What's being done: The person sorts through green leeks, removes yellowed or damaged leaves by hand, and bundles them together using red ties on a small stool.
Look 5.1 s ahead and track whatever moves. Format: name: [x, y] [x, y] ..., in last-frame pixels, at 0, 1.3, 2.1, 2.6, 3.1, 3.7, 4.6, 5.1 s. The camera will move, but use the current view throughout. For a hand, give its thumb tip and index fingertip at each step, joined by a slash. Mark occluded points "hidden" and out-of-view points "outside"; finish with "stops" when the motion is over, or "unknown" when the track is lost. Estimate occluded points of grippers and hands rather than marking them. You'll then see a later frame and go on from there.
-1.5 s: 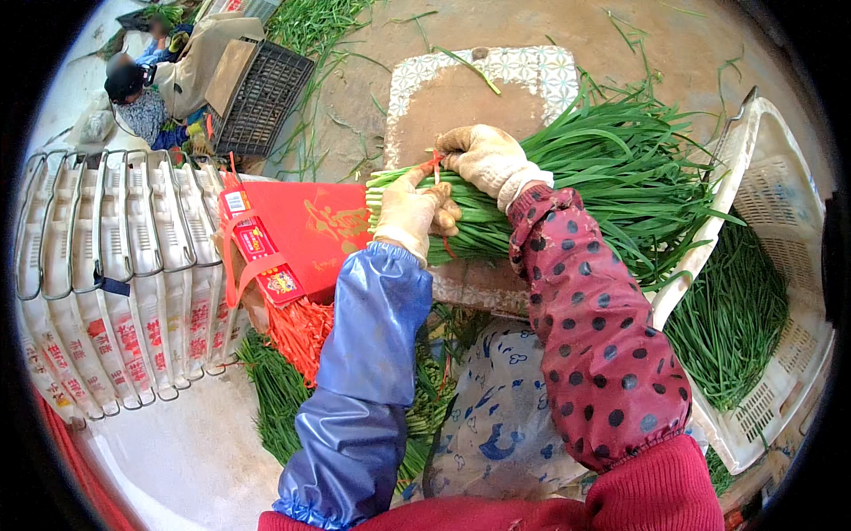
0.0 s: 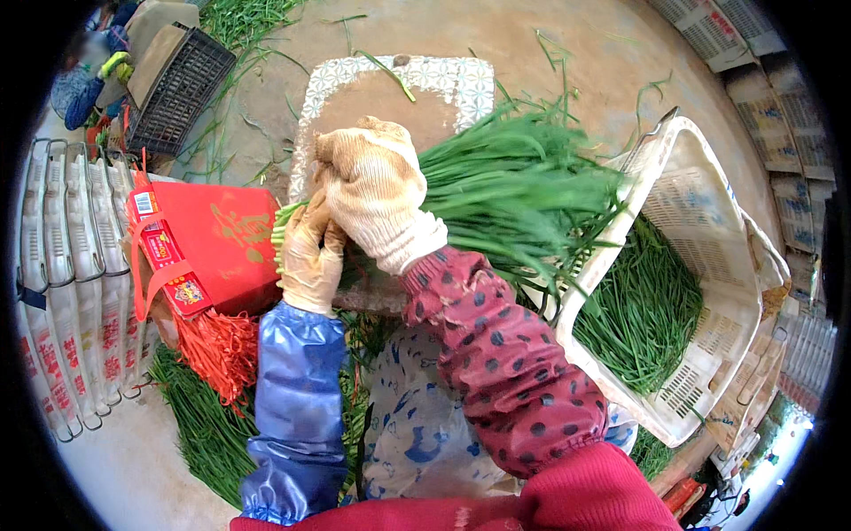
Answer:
tied bundle of green leeks: [472, 199] [410, 224] [401, 224] [413, 215] [406, 154] [450, 164] [437, 159] [458, 170]
red plastic tie: hidden [357, 219] [363, 205] [345, 235] [343, 261] hidden hidden hidden
left hand: [346, 226]/[340, 202] [366, 236]/[366, 222] [373, 235]/[372, 215] [348, 238]/[344, 229] [376, 234]/[370, 219] [369, 210]/[359, 201] [333, 227]/[309, 195] [329, 217]/[315, 185]
right hand: [324, 178]/[326, 175] [437, 193]/[435, 172] [452, 248]/[390, 199] [528, 175]/[500, 130] [272, 213]/[256, 212] [372, 242]/[370, 227] [318, 235]/[319, 229] [310, 219]/[308, 212]

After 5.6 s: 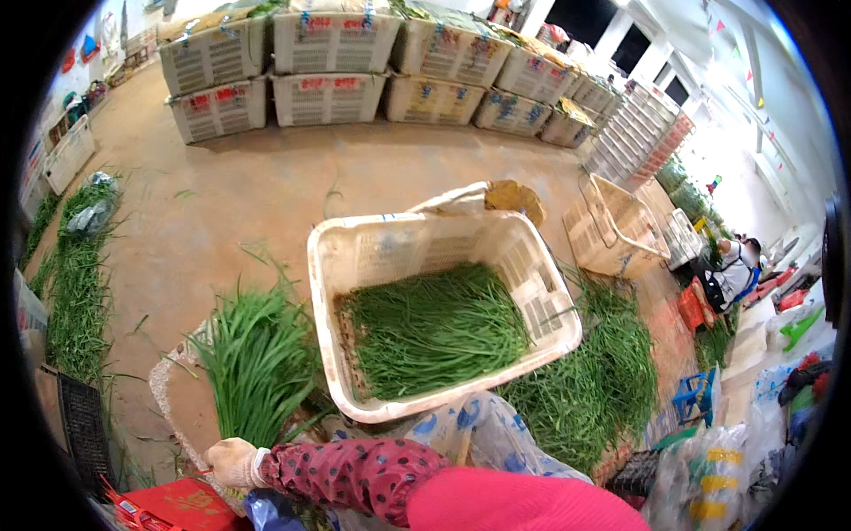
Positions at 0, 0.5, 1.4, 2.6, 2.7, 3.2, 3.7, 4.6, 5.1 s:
tied bundle of green leeks: [253, 385] [258, 383] [241, 388] [238, 414] [241, 403] [227, 413] hidden hidden hidden
red plastic tie: hidden hidden hidden [248, 436] [250, 427] [214, 411] hidden hidden hidden
white plastic basket: [441, 315] [441, 315] [441, 315] [441, 315] [441, 315] [441, 315] [441, 315] [420, 304] [395, 301]
left hand: [237, 462]/[221, 454] [247, 426]/[222, 413] [263, 459]/[211, 450] [288, 455]/[229, 446] [288, 451]/[228, 442] [370, 510]/[300, 492] unknown
right hand: [220, 469]/[222, 465] [242, 496]/[245, 486] [188, 419]/[186, 418] [269, 416]/[217, 412] [270, 403]/[221, 399] [268, 394]/[212, 369] unknown

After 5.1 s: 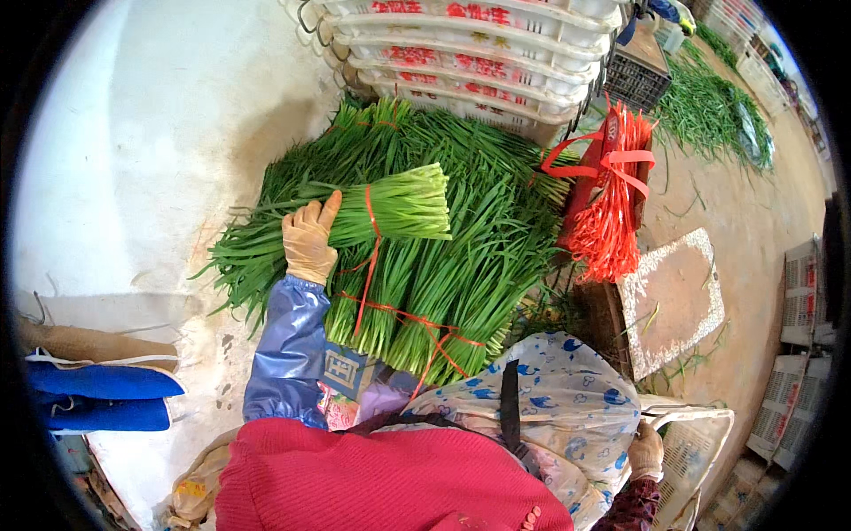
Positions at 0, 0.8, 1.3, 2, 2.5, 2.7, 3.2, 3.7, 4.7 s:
tied bundle of green leeks: [339, 223] [624, 313] stops
white plastic basket: [685, 458] [673, 483] [665, 494] [641, 518] [641, 517] [644, 514] [657, 473] stops
loose bunch of green leeks: hidden hidden hidden [581, 487] [577, 487] [592, 488] [605, 490] [620, 494] [617, 486]
left hand: [321, 235]/[337, 188] [492, 188]/[508, 167] [649, 349]/[674, 347] [564, 471]/[584, 486] [581, 477]/[583, 484] [594, 482]/[597, 486] [601, 478]/[605, 486] [611, 491]/[631, 495] [596, 488]/[613, 490]
right hand: [635, 433]/[639, 424] [605, 459]/[609, 452] outside outside outside outside [601, 503]/[606, 515] [616, 497]/[627, 501] [623, 480]/[635, 482]

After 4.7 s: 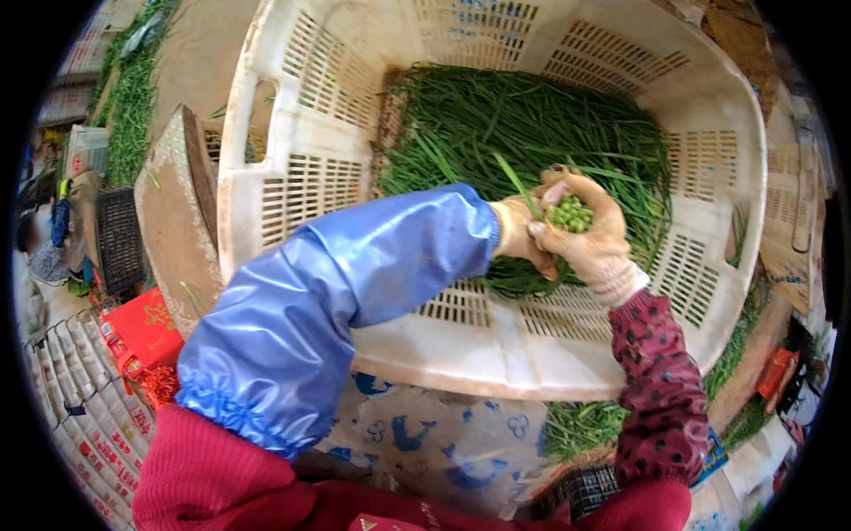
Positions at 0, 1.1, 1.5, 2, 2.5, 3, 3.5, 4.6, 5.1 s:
loose bunch of green leeks: [558, 226] outside outside [193, 458] hidden [83, 283] [81, 301] [188, 500] outside
left hand: [552, 275]/[581, 211] [259, 524]/[428, 508] [266, 491]/[303, 512] [213, 480]/[247, 463] [88, 386]/[50, 319] [71, 290]/[79, 258] [149, 372]/[103, 357] [125, 465]/[137, 503] outside
right hand: [536, 230]/[560, 173] outside outside outside/[275, 441] [65, 374]/[35, 289] [107, 276]/[109, 253] [81, 295]/[76, 277] [208, 483]/[189, 460] outside

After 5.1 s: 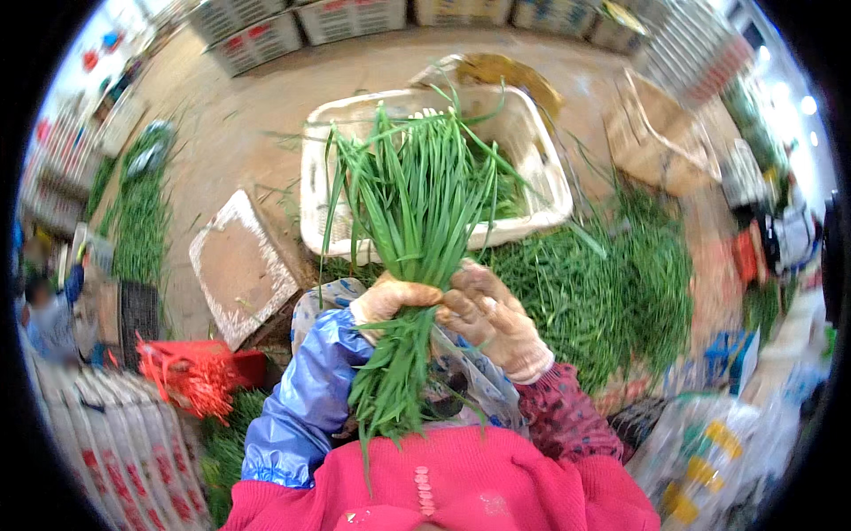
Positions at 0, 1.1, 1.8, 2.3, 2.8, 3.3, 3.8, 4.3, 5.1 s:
loose bunch of green leeks: [415, 252] [409, 348] [407, 357] [399, 360] [392, 353] [406, 338] [392, 346] [396, 355] [394, 328]
left hand: [429, 292]/[444, 269] [354, 422]/[378, 403] [353, 432]/[379, 414] [340, 394]/[362, 365] [306, 392]/[339, 329] [327, 364]/[349, 330] [339, 340]/[361, 311] [323, 353]/[353, 332] [329, 366]/[340, 331]
right hand: [482, 309]/[465, 270] [554, 283]/[548, 283] [535, 297]/[539, 292] [454, 333]/[418, 298] [541, 330]/[539, 320] [455, 309]/[453, 301] [444, 322]/[441, 274] [482, 371]/[475, 316] [616, 322]/[597, 310]

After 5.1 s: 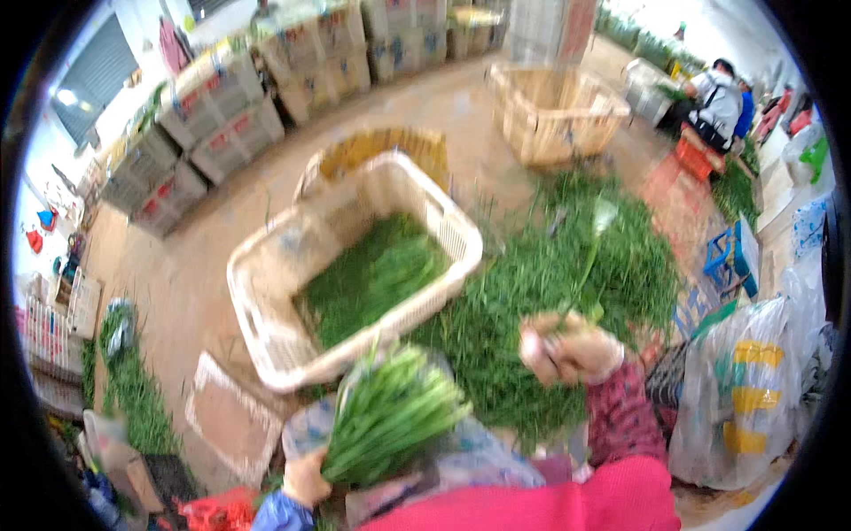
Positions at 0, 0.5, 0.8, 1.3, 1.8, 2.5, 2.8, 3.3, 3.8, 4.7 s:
loose bunch of green leeks: [379, 425] [398, 424] [395, 422] [395, 423] [393, 419] [403, 428] [407, 429] [407, 432] [405, 433] [413, 430]
left hand: [336, 474]/[333, 444] [365, 491]/[372, 466] [369, 490]/[374, 467] [368, 491]/[373, 466] [366, 490]/[373, 465] [372, 484]/[375, 463] [371, 489]/[377, 466] [370, 485]/[377, 468] [370, 486]/[377, 467] [391, 463]/[396, 447]
right hand: [551, 355]/[527, 352] [450, 353]/[452, 344] [481, 322]/[473, 309] [439, 319]/[432, 309] [426, 368]/[411, 350] [487, 312]/[479, 279] [426, 376]/[406, 355] [448, 343]/[444, 336] [482, 419]/[471, 412] [474, 452]/[461, 417]

